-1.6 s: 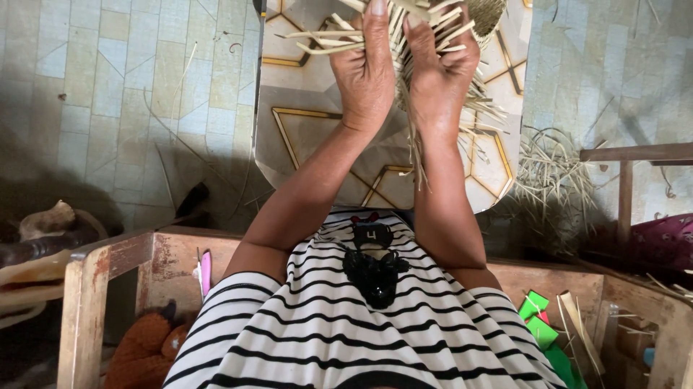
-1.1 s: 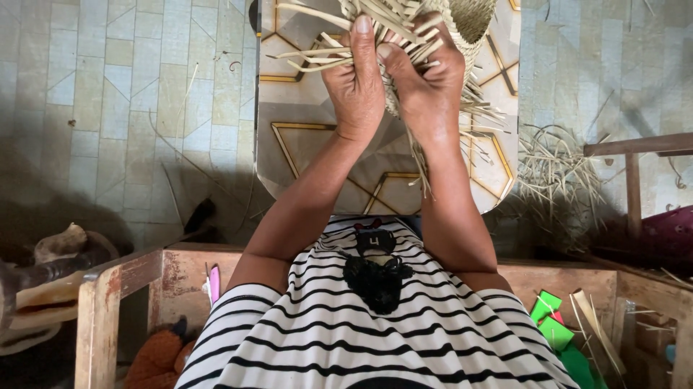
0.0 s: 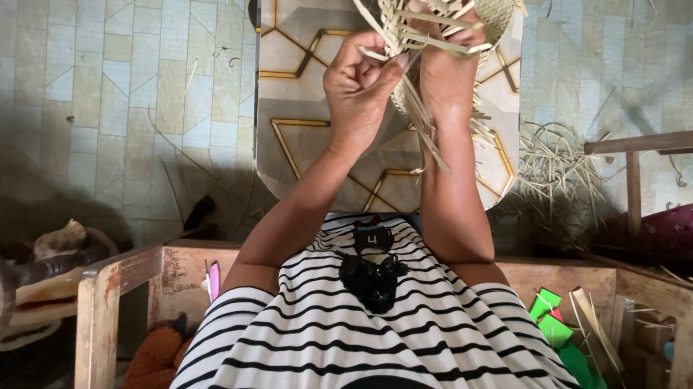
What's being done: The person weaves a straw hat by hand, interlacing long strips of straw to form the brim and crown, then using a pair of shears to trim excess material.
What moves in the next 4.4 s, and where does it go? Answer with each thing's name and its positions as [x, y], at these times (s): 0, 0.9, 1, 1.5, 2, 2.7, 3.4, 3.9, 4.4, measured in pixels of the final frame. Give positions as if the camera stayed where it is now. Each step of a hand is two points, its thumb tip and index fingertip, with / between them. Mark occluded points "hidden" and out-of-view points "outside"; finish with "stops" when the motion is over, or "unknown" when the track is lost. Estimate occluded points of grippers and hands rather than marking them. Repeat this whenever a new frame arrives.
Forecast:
left hand: [402, 60]/[389, 48] [362, 16]/[365, 56] [366, 20]/[367, 60] [380, 39]/[383, 79] [386, 44]/[398, 50] [353, 5]/outside [359, 19]/[367, 20] [364, 20]/[371, 40] [371, 22]/[373, 65]
right hand: [420, 16]/[421, 17] [395, 47]/[417, 67] [393, 47]/[409, 74] [409, 45]/[416, 59] [409, 48]/[426, 71] [405, 40]/[406, 50] [388, 49]/[392, 57] [407, 29]/[407, 18] [413, 38]/[413, 35]

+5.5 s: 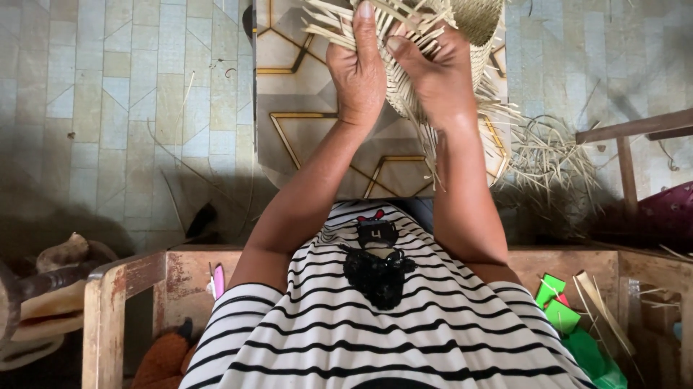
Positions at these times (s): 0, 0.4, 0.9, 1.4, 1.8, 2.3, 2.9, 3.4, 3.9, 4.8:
woven straw hat: [433, 38] [428, 30] [440, 21] [442, 28] [443, 29] [443, 39] [434, 17] [417, 50] [410, 61] [418, 72]
left hand: [367, 18]/[383, 29] [374, 17]/[376, 56] [378, 9]/[388, 44] [380, 14]/[376, 60] [379, 11]/[379, 49] [379, 24]/[390, 51] [378, 16]/[370, 71] [359, 30]/[372, 49] [368, 37]/[368, 80] [368, 54]/[368, 100]
right hand: [393, 41]/[392, 36] [374, 33]/[368, 20] [391, 32]/[386, 19] [400, 32]/[399, 17] [390, 28]/[389, 9] [402, 32]/[404, 12] [396, 30]/[399, 7] [386, 45]/[389, 42] [397, 53]/[410, 51] [399, 46]/[418, 49]

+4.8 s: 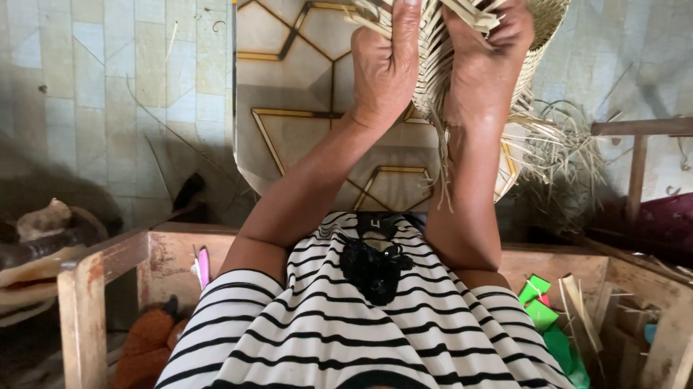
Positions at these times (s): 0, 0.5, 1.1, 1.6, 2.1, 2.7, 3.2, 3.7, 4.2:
woven straw hat: [471, 38] [464, 50] [474, 40] [485, 36] [477, 30] [494, 36] [485, 47] [495, 43] [505, 36]
left hand: [413, 10]/[402, 67] [400, 7]/[392, 54] [407, 10]/[406, 56] [413, 13]/[413, 48] outside/[354, 32] outside/[391, 18] outside/[385, 38] outside/[392, 42] outside

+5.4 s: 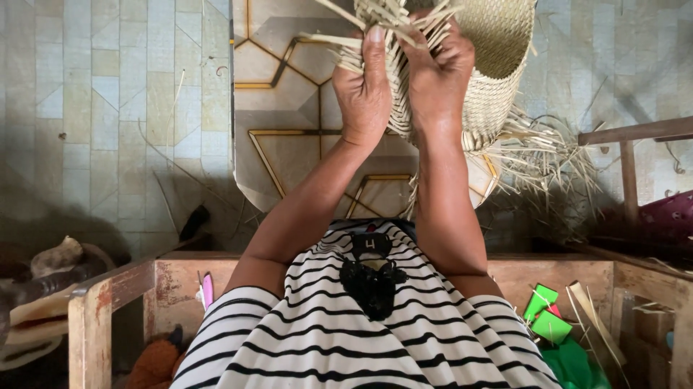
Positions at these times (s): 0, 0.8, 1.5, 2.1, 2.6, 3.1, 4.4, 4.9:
woven straw hat: [460, 59] [456, 60] [458, 67] [457, 69] [459, 72] [466, 75] [479, 65] [508, 50]
left hand: [379, 45]/[389, 79] [346, 36]/[355, 22] [358, 44]/[357, 81] [365, 43]/[368, 92] [370, 47]/[372, 96] [346, 58]/[378, 83] [454, 110]/[458, 87] [504, 131]/[519, 115]
right hand: [401, 33]/[423, 70] [367, 59]/[363, 52] [404, 38]/[398, 58] [383, 50]/[379, 43] [379, 54]/[375, 50] [431, 26]/[442, 60] unknown

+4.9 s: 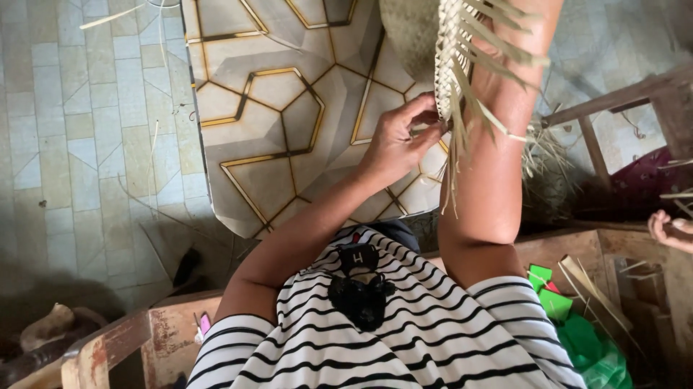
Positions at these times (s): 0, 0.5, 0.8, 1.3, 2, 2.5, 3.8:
woven straw hat: [444, 54] [384, 90] [351, 89] [339, 71] [322, 45] stops
pink-handled shears: [204, 326] [204, 326] [204, 326] [146, 345] [138, 334] [237, 142] [532, 237]
left hand: [448, 127]/[456, 111] [165, 195]/[174, 196] [149, 326]/[143, 323] [203, 325]/[172, 337] [181, 333]/[176, 335] [296, 170]/[310, 168] [272, 162]/[289, 131]

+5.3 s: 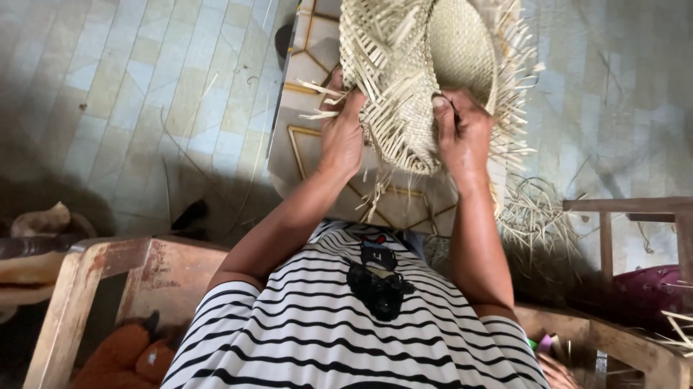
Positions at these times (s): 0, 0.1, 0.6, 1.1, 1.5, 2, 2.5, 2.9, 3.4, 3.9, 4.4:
woven straw hat: [422, 76] [429, 70] [441, 82] [414, 66] [407, 64] outside [376, 69] [366, 74] [338, 69] [361, 71] [359, 73]
left hand: [362, 91]/[343, 70] [370, 84]/[357, 60] [373, 52]/[377, 74] [335, 81]/[325, 71] [322, 61]/[309, 68] outside [417, 54]/[417, 67] [376, 101]/[383, 86] [320, 64]/[328, 41] [345, 79]/[342, 59] [348, 98]/[347, 85]
right hand: [440, 97]/[433, 108] [451, 97]/[437, 103] [448, 123]/[455, 80] [362, 127]/[359, 124] [351, 132]/[346, 129] [347, 129]/[353, 125] [409, 126]/[415, 115] [423, 95]/[429, 113] [358, 62]/[378, 29] [377, 59]/[383, 44] [370, 60]/[388, 40]

